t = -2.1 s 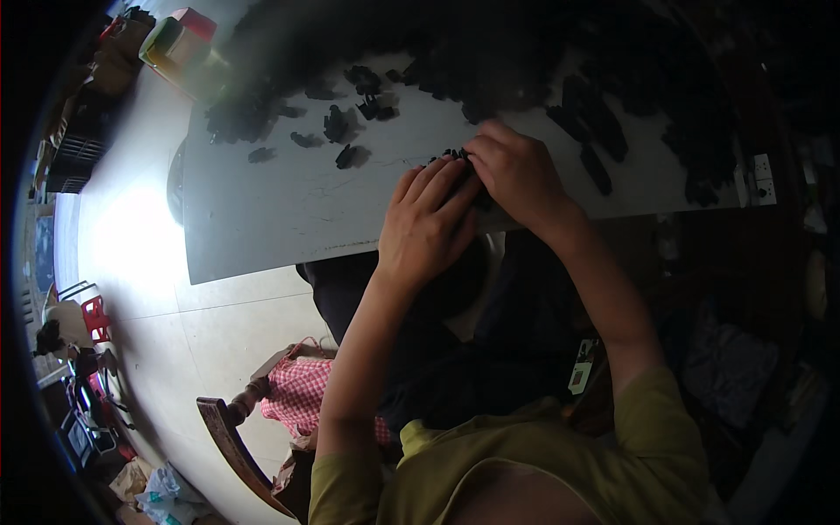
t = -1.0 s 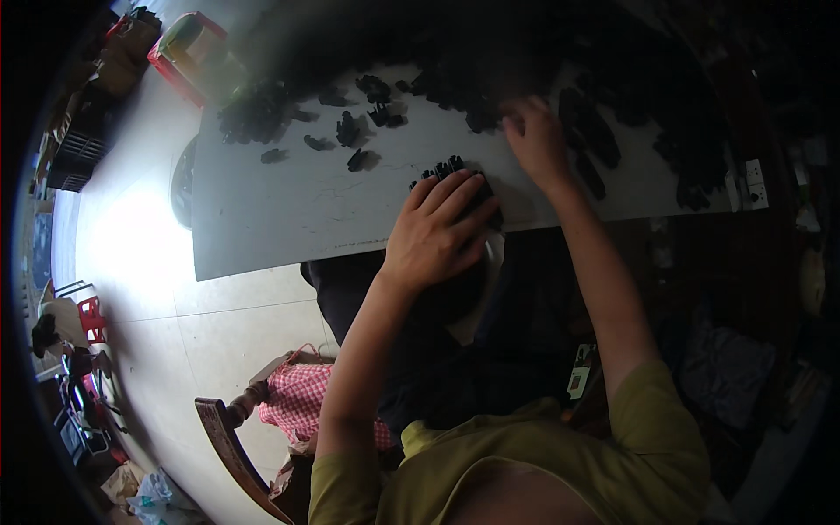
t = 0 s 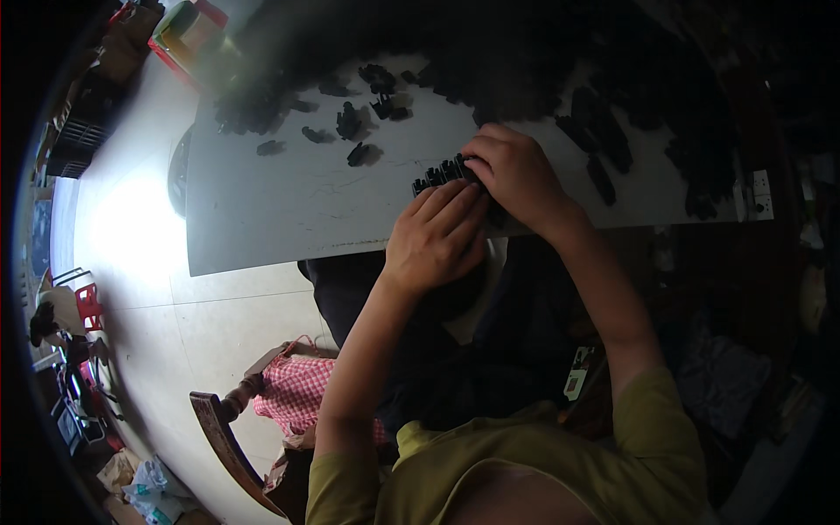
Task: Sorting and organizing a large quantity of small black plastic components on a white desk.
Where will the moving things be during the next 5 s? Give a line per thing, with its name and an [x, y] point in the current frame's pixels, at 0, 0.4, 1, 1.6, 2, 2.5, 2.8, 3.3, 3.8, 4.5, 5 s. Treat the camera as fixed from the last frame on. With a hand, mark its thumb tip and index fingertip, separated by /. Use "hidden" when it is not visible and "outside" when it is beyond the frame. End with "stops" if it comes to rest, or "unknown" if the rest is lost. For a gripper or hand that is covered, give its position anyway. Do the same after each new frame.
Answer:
small black plastic clip: hidden hidden hidden hidden hidden hidden hidden [516, 117] [531, 110] [443, 172] hidden
left hand: [476, 227]/[485, 196] [476, 229]/[479, 208] [480, 239]/[509, 210] [467, 235]/[474, 198] [469, 231]/[472, 206] [467, 235]/[468, 213] [468, 236]/[468, 214] [432, 232]/[439, 206] stops
right hand: [469, 158]/[468, 149] [473, 172]/[479, 175] [536, 116]/[531, 102] [492, 151]/[484, 143] [460, 168]/[463, 168] [465, 181]/[473, 185] [466, 189]/[470, 189] [520, 120]/[511, 102] [530, 111]/[526, 101] [451, 187]/[454, 186] [513, 120]/[517, 113]

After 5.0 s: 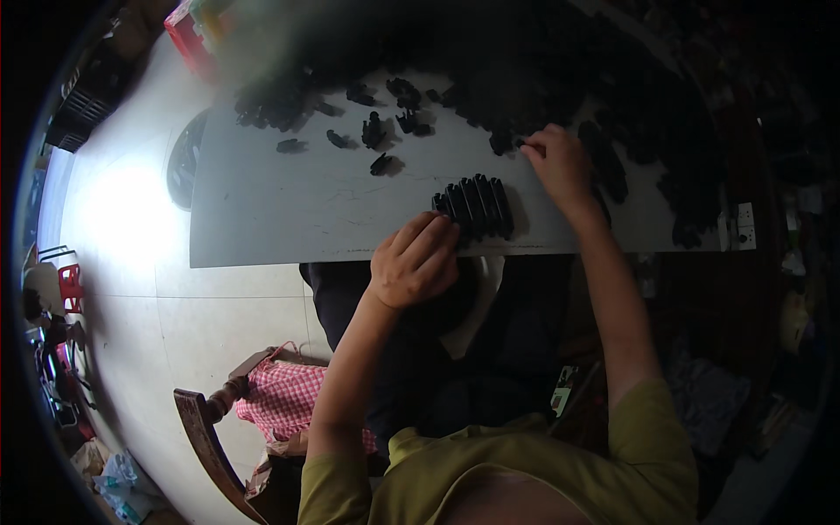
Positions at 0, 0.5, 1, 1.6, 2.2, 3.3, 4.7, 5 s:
long grey rod: hidden hidden hidden hidden hidden [597, 395] [540, 275] [535, 258]
small black plastic clip: [522, 143] [453, 194] [442, 199] hidden hidden hidden hidden hidden
left hand: [446, 245]/[455, 225] [447, 248]/[455, 227] [446, 249]/[454, 230] [445, 251]/[452, 233] [480, 228]/[500, 191] [459, 220]/[480, 183] [464, 239]/[475, 212] [447, 244]/[459, 216]
right hand: [523, 147]/[528, 140] [462, 192]/[461, 187] [454, 203]/[455, 196] [454, 214]/[452, 211] [666, 269]/[661, 254] [596, 395]/[606, 382] [521, 260]/[515, 202] [515, 267]/[509, 205]

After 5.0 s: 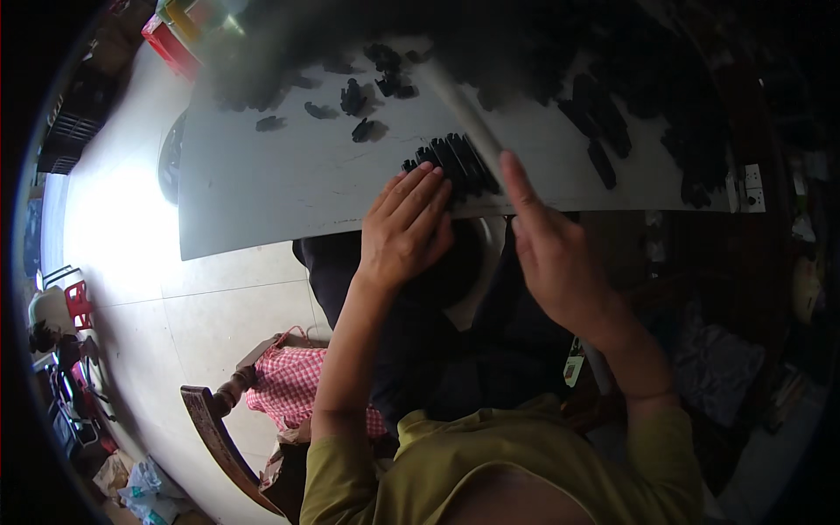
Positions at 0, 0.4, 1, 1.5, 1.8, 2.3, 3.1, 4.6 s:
long grey rod: [533, 218] [535, 231] [570, 219] [526, 262] [524, 281] [524, 262] [525, 263] [515, 316]
row of long black plastic parts: [450, 168] [450, 168] [457, 166] [409, 195] [404, 195] [429, 206] [417, 203] hidden
left hand: [439, 210]/[448, 180] [432, 221]/[439, 189] [453, 202]/[446, 152] [405, 213]/[395, 175] [400, 206]/[391, 184] [418, 214]/[416, 192] [419, 217]/[414, 195] [398, 175]/[418, 171]
right hand: [513, 229]/[500, 163] [513, 226]/[504, 161] [573, 210]/[570, 155] [520, 270]/[517, 209] [519, 295]/[508, 236] [517, 270]/[508, 211] [517, 269]/[513, 212] [508, 333]/[499, 291]

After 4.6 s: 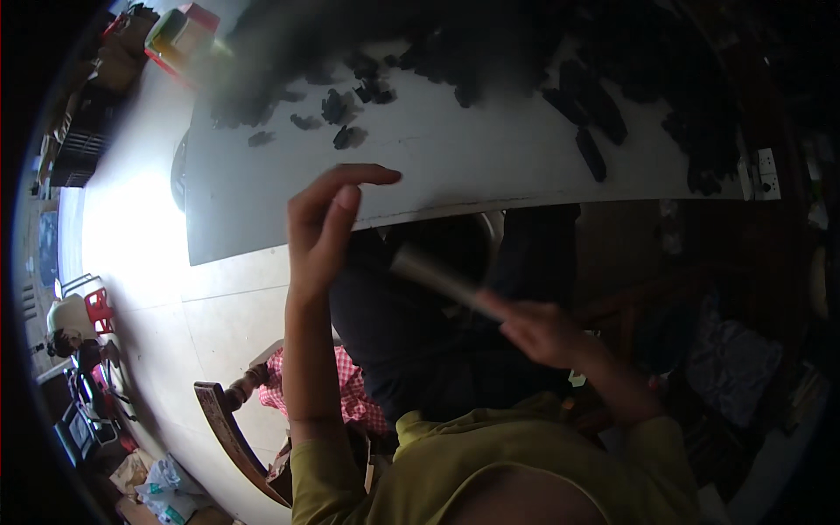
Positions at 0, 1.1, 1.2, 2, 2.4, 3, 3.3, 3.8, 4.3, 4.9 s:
long grey rod: [505, 315] [468, 344] stops
long black plastic shell: [591, 155] [549, 124] [549, 128] [393, 149] [350, 145] [348, 153] stops
long black plastic shell: hidden hidden hidden hidden hidden [420, 151] [421, 150] [414, 182] [420, 184] [430, 181]
small black plastic clip: hidden hidden hidden hidden [448, 63] [452, 62] [484, 139] [431, 171] hidden hidden
left hand: [358, 184]/[385, 177] [484, 142]/[491, 86] [488, 131]/[493, 74] [383, 131]/[385, 100] [451, 157]/[440, 110] [392, 154]/[381, 147] [412, 173]/[407, 149] [414, 193]/[412, 172] [416, 194]/[417, 173] [418, 195]/[421, 173]
right hand: [500, 332]/[485, 291] [554, 139]/[549, 111] [554, 143]/[549, 115] [399, 168]/[388, 126] [465, 78]/[449, 53] [447, 77]/[450, 57] [479, 143]/[477, 130] [446, 173]/[439, 164] [436, 176]/[438, 168] [431, 103]/[428, 89]

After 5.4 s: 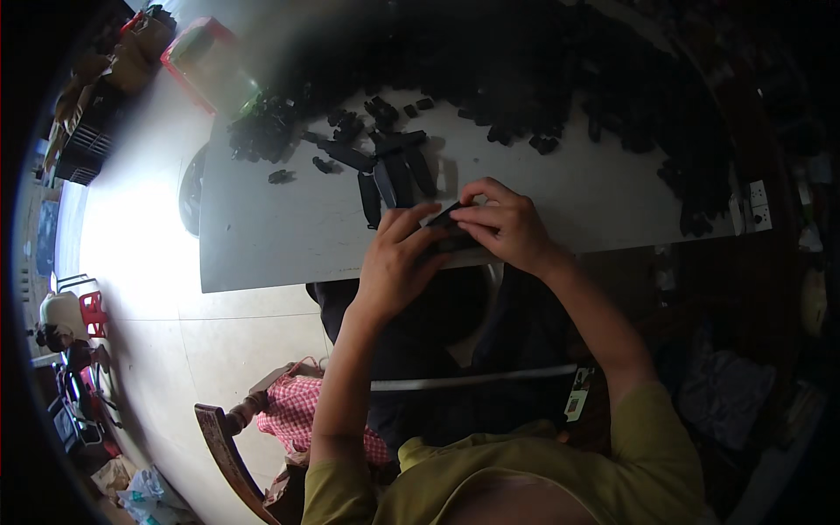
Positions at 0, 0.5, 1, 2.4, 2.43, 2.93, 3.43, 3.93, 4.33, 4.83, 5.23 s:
long black plastic shell: [444, 218] [452, 222] [447, 226] [453, 231] stops
long black plastic shell: [421, 172] [421, 172] [421, 172] [449, 203] [449, 204] [451, 212] stops
small black plastic clip: [499, 135] [497, 138] [453, 219] hidden hidden hidden hidden hidden hidden hidden hidden
small black plastic clip: hidden hidden hidden hidden hidden hidden [475, 167] [479, 174] [459, 205] hidden hidden
right hand: [465, 220]/[458, 211] [498, 146]/[495, 135] [466, 225]/[463, 215] [464, 198]/[460, 191] [463, 204]/[460, 196] [378, 127]/[363, 113] [482, 153]/[466, 137] [480, 172]/[483, 164] [470, 202]/[467, 194] [461, 208]/[463, 206] [456, 210]/[461, 206]

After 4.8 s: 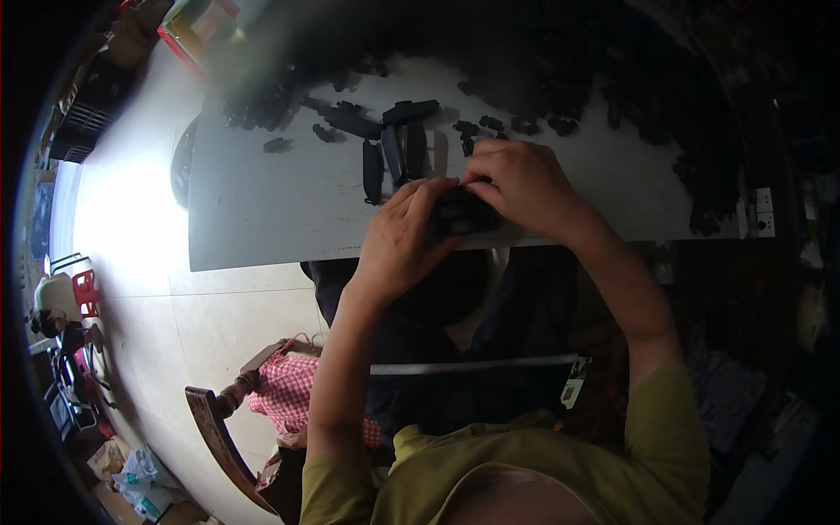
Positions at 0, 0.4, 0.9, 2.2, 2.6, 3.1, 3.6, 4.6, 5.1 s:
long black plastic shell: [416, 150] [416, 150] [409, 151] [460, 178] [457, 182] [451, 181] [453, 182] [454, 185] [466, 188]
long black plastic shell: [411, 112] [411, 112] [411, 112] [411, 112] [411, 112] [411, 112] [411, 112] [445, 131] [445, 154]
left hand: [452, 236]/[451, 182] [456, 237]/[455, 183] [453, 236]/[457, 197] [451, 236]/[456, 200] stops
right hand: [471, 185]/[473, 183] [465, 187]/[471, 183] [431, 141]/[418, 131] [480, 181]/[482, 164] [472, 181]/[471, 169] [473, 181]/[473, 174] [464, 173]/[466, 168] [463, 141]/[468, 127] [448, 160]/[447, 137]

